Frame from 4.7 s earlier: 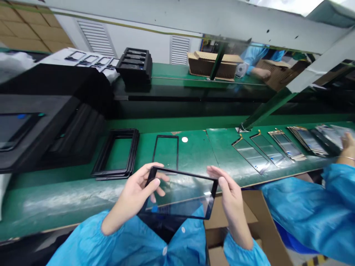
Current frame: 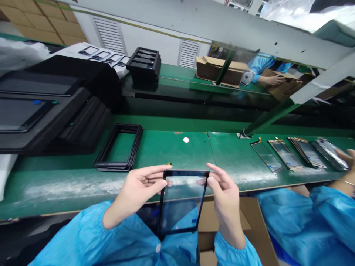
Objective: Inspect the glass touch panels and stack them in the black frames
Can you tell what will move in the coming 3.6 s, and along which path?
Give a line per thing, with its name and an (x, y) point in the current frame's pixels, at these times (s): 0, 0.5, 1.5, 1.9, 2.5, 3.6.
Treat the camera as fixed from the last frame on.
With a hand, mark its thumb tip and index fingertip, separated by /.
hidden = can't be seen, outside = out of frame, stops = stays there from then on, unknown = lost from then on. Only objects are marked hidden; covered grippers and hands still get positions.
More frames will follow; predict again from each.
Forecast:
glass touch panel: (183, 201) (192, 204) (189, 187) (189, 194) (191, 198) (196, 181)
black plastic frame: (183, 201) (192, 204) (189, 187) (189, 194) (191, 198) (196, 181)
left hand: (168, 179)/(170, 168) (172, 185)/(178, 172) (159, 174)/(156, 166) (176, 184)/(182, 183) (174, 178)/(177, 170) (162, 170)/(161, 159)
right hand: (208, 175)/(207, 166) (194, 180)/(194, 175) (214, 183)/(206, 179) (203, 187)/(198, 182) (208, 178)/(195, 183) (211, 180)/(209, 174)

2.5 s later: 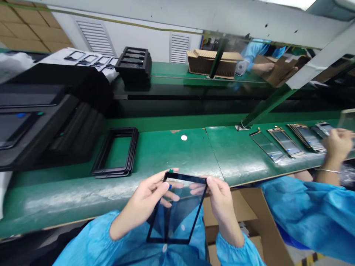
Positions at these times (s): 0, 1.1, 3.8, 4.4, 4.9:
glass touch panel: (177, 208) (179, 189) hidden (46, 73) (46, 73)
black plastic frame: (177, 208) (179, 189) hidden (46, 73) (46, 73)
glass touch panel: (267, 146) (267, 146) (227, 169) (197, 191) (190, 186)
black plastic frame: (116, 151) (116, 151) hidden (179, 176) (183, 180)
left hand: (172, 180)/(176, 170) (160, 172)/(158, 161) unknown
right hand: (207, 176)/(195, 182) (211, 177)/(209, 171) (221, 185)/(224, 173) (211, 183)/(212, 172) (204, 184)/(207, 170)

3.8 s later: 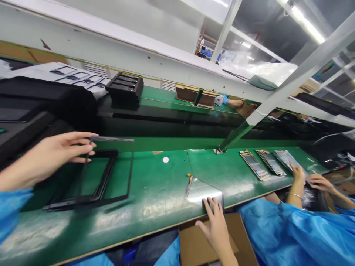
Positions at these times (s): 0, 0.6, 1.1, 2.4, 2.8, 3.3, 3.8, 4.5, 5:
glass touch panel: (205, 194) (174, 220) (168, 215) (160, 214) (154, 218) (151, 233) (147, 229) (149, 220) (149, 234)
black plastic frame: hidden (152, 204) (155, 210) (161, 212) (157, 218) (153, 235) (149, 230) (150, 222) (151, 235)
right hand: (200, 213)/(203, 199) (187, 211)/(190, 198) (180, 213)/(185, 196) (174, 214)/(182, 196) (178, 211)/(186, 192) (178, 198)/(176, 195) (175, 201)/(169, 201) (190, 199)/(182, 204) (183, 211)/(181, 207)

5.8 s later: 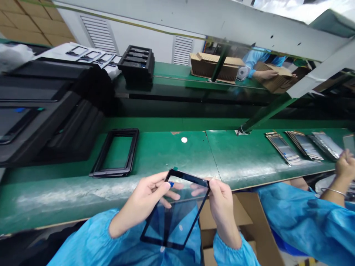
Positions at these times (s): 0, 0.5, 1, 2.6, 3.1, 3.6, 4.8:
glass touch panel: (175, 210) (180, 213) (180, 195) outside outside stops
black plastic frame: (175, 210) (180, 213) (180, 195) outside outside stops
glass touch panel: hidden hidden hidden (217, 162) (216, 175) (214, 189) (187, 201)
black plastic frame: (116, 152) (116, 152) (116, 152) (116, 152) (117, 153) (134, 169) (168, 177)
left hand: (173, 182)/(177, 177) (175, 194)/(181, 174) (161, 178)/(158, 170) outside (116, 133)/(113, 129) (121, 144)/(124, 133) (154, 173)/(156, 158)
right hand: (210, 176)/(196, 183) (195, 184)/(189, 194) (221, 181)/(210, 173) (194, 171)/(193, 162) (206, 186)/(208, 175) (214, 191)/(223, 174) (194, 190)/(201, 170)

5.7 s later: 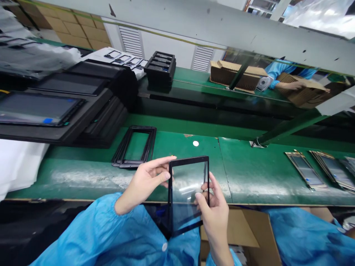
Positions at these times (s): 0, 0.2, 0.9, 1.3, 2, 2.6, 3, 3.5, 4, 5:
glass touch panel: (190, 195) (189, 194) (188, 204) (189, 206) (184, 189) (187, 196) (181, 200) (188, 203) (198, 213) (189, 204)
black plastic frame: (187, 192) (188, 192) (187, 204) (186, 206) (183, 190) (186, 196) (180, 201) (186, 204) (195, 214) (188, 204)
left hand: (173, 172)/(175, 158) (173, 171)/(174, 156) (173, 182)/(177, 169) (175, 184)/(180, 173) (168, 173)/(163, 161) (174, 178)/(180, 168) (185, 186)/(192, 184) (185, 183)/(189, 179) (185, 202)/(195, 179) (186, 184)/(194, 183)
right hand: (198, 191)/(209, 174) (197, 190)/(208, 173) (213, 178)/(209, 172) (208, 178)/(204, 177) (220, 180)/(210, 189) (213, 189)/(210, 185) (204, 190)/(200, 185) (217, 182)/(204, 188) (196, 188)/(191, 191) (215, 193)/(212, 189)

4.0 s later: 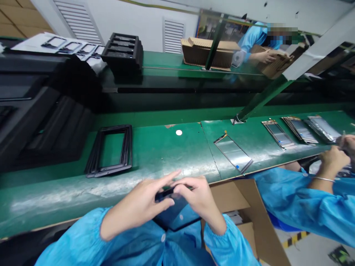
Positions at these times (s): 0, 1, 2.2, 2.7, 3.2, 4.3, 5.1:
glass touch panel: (176, 208) (166, 201) outside outside stops
black plastic frame: (176, 208) (166, 201) outside outside stops
glass touch panel: (233, 153) (233, 153) (233, 154) (205, 180) (181, 191) (177, 195) (170, 191)
black plastic frame: (110, 150) (110, 150) (110, 150) (106, 153) (164, 179) (165, 178) (175, 184)
left hand: (170, 196)/(178, 171) (167, 179)/(177, 175) (45, 109)/(56, 102) (102, 128)/(99, 126) (141, 161)/(145, 145) (147, 171)/(150, 157) (152, 172)/(154, 156)
right hand: (179, 180)/(175, 184) (198, 179)/(197, 175) (217, 156)/(222, 147) (212, 190)/(202, 183) (188, 178)/(195, 159) (186, 180)/(193, 160) (185, 179)/(193, 161)

